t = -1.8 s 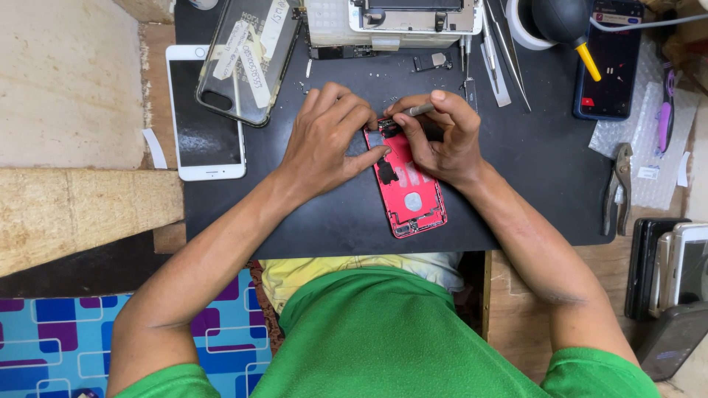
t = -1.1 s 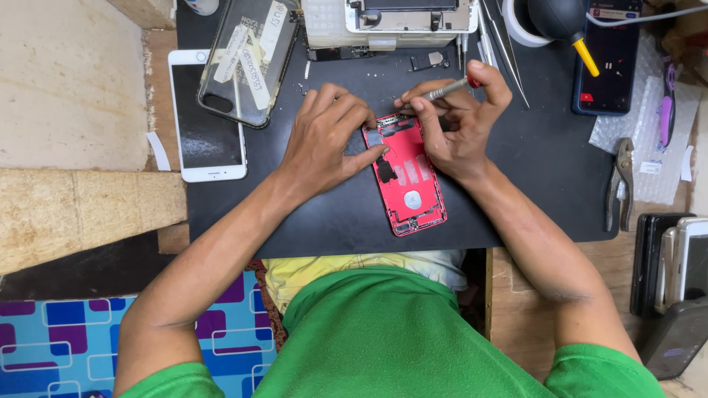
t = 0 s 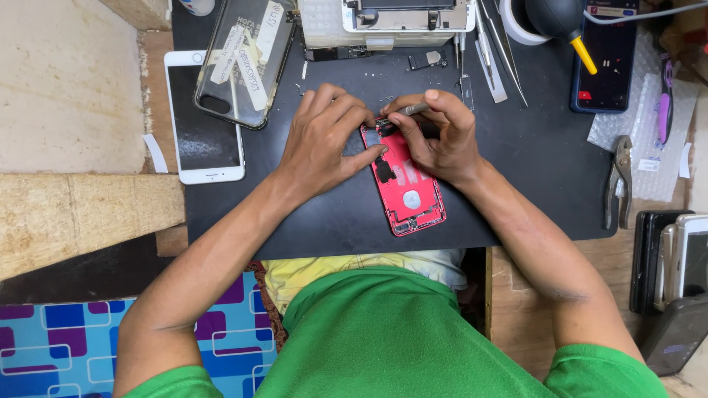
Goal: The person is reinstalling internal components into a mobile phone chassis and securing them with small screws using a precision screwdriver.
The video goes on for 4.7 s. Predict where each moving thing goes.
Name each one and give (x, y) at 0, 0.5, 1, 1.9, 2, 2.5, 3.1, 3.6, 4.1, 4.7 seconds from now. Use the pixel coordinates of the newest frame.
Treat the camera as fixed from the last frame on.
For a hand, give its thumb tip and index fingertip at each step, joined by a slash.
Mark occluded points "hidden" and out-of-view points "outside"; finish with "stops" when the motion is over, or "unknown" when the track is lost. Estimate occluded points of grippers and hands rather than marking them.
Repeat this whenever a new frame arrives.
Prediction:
precision screwdriver with red cap: (412, 109) (477, 69) (491, 58) (425, 71) (425, 70) (433, 60) (450, 53) (453, 54) (456, 55) (419, 105)
right hand: (394, 115)/(427, 90) (456, 67)/(539, 35) (473, 57)/(551, 2) (410, 77)/(454, 37) (408, 78)/(451, 37) (420, 66)/(474, 16) (437, 55)/(494, 14) (441, 55)/(497, 13) (444, 57)/(502, 15) (408, 115)/(446, 71)

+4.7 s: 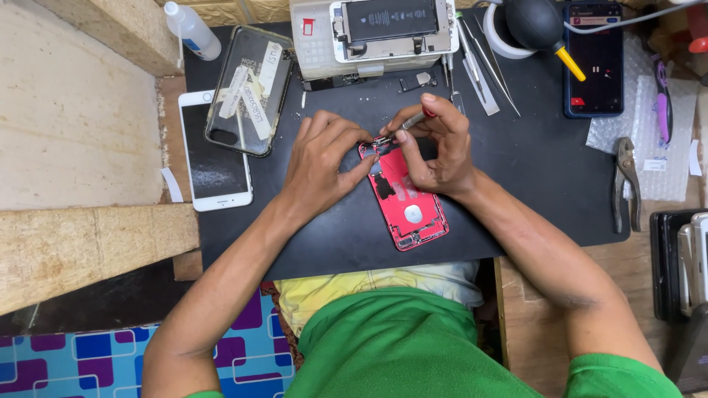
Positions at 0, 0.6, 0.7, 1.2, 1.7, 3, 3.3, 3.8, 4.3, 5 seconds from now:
red phone chassis: (404, 190) (403, 190) (403, 190) (400, 192) (400, 192) (401, 191) (402, 193) (403, 192) (403, 191) (386, 194)
precision screwdriver with red cap: (409, 124) (405, 124) (403, 124) (390, 127) (386, 128) (385, 128) (388, 128) (440, 71) (471, 216) (448, 237)
left hand: (374, 155)/(371, 142) (373, 157)/(371, 142) (373, 157)/(371, 142) (369, 158)/(367, 143) (370, 158)/(366, 143) (378, 162)/(363, 155) (379, 162)/(362, 157) (382, 163)/(359, 158) (377, 168)/(367, 153) (375, 163)/(363, 141)
right hand: (401, 133)/(430, 91) (396, 132)/(419, 95) (394, 131)/(414, 93) (380, 131)/(392, 101) (375, 132)/(383, 105) (376, 133)/(384, 106) (378, 132)/(387, 104) (433, 86)/(419, 53) (443, 245)/(442, 206) (414, 251)/(418, 218)

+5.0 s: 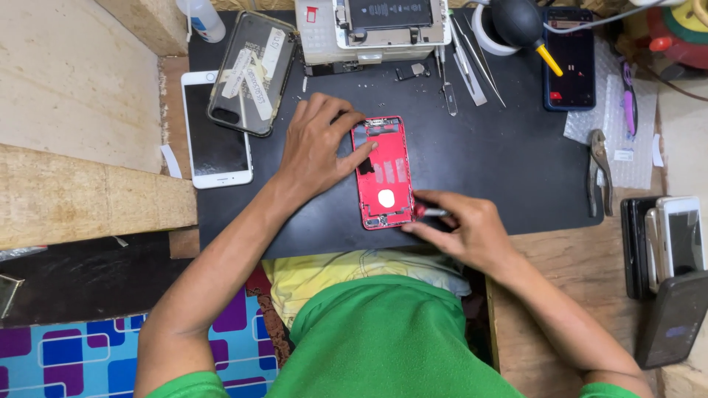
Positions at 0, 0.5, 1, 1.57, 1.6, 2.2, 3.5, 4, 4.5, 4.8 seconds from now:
precision screwdriver with red cap: (441, 213) (408, 95) (401, 98) (415, 114) (414, 114) (417, 112) (412, 137) (412, 133) stops
left hand: (373, 143)/(362, 121) (360, 127)/(361, 119) (355, 127)/(360, 119) (379, 131)/(378, 123) (378, 130)/(378, 122) (373, 122)/(374, 120) (372, 122)/(374, 113) stops
right hand: (408, 228)/(413, 196) (392, 107)/(390, 99) (392, 107)/(391, 99) (388, 126)/(386, 125) (388, 125)/(385, 124) (387, 125)/(385, 121) (379, 119)/(374, 117) stops

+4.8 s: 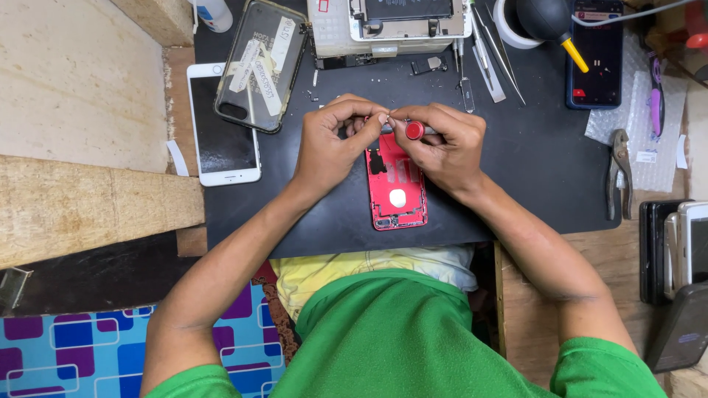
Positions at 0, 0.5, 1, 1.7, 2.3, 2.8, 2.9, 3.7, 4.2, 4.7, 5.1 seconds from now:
precision screwdriver with red cap: (427, 130) (434, 113) (428, 111) (426, 111) (528, 51) (455, 66) (446, 70) (453, 66) (459, 66) stops
left hand: (384, 120)/(386, 112) (375, 108)/(382, 101) (374, 117)/(380, 101) (376, 124)/(381, 107) (372, 113)/(375, 99) (372, 116)/(377, 109) stops
right hand: (393, 120)/(394, 114) (407, 121)/(410, 117) (404, 122)/(406, 118) (403, 124)/(406, 118) (542, 32)/(538, 23) (447, 63)/(492, 28) (439, 66)/(478, 36) (448, 57)/(494, 25) (451, 55)/(495, 27) (453, 55)/(498, 25) (455, 55)/(501, 26)

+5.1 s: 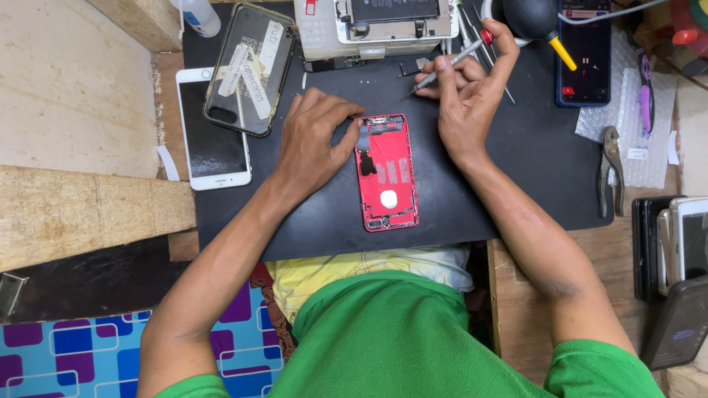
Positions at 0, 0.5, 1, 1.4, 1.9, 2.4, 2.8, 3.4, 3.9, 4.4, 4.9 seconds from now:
precision screwdriver with red cap: (448, 66) (428, 94) (424, 94) (422, 94) (418, 96) (411, 95) (403, 94) (400, 92) (399, 94) stops
right hand: (440, 56)/(485, 26) (416, 97)/(456, 68) (411, 97)/(447, 69) (409, 97)/(444, 68) (403, 103)/(435, 68) (396, 103)/(423, 68) (393, 103)/(414, 62) (391, 104)/(408, 64) (394, 103)/(408, 65) (383, 110)/(400, 77) (382, 108)/(400, 77)

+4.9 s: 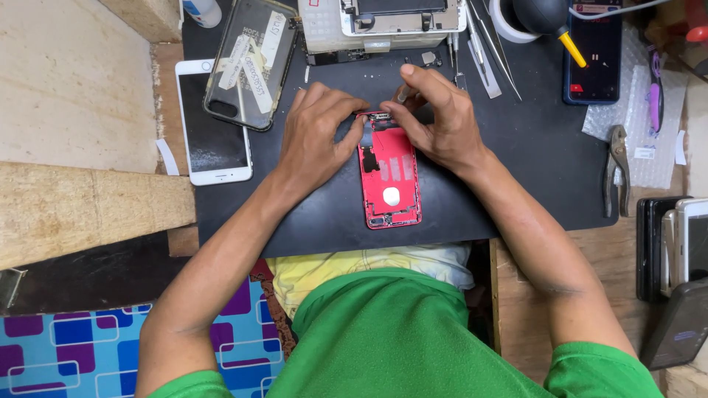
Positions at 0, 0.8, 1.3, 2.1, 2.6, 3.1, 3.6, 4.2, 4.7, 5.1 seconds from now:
precision screwdriver with red cap: (402, 94) (425, 89) (410, 98) (441, 83) (434, 87) (429, 89) (422, 91) (523, 44) (449, 148) (398, 141)
left hand: (363, 114)/(366, 106) (366, 122)/(366, 115) (369, 129)/(364, 121) (375, 135)/(364, 121) (375, 134)/(366, 120) (371, 129)/(365, 121) (373, 130)/(366, 119) (381, 136)/(369, 125) (378, 147)/(367, 130) (370, 157)/(367, 126)
right hand: (386, 104)/(407, 72) (407, 99)/(449, 63) (394, 110)/(433, 80) (422, 88)/(472, 61) (418, 94)/(459, 59) (411, 98)/(451, 64) (407, 100)/(441, 68) (516, 39)/outside (431, 160)/(427, 146) (394, 144)/(373, 132)

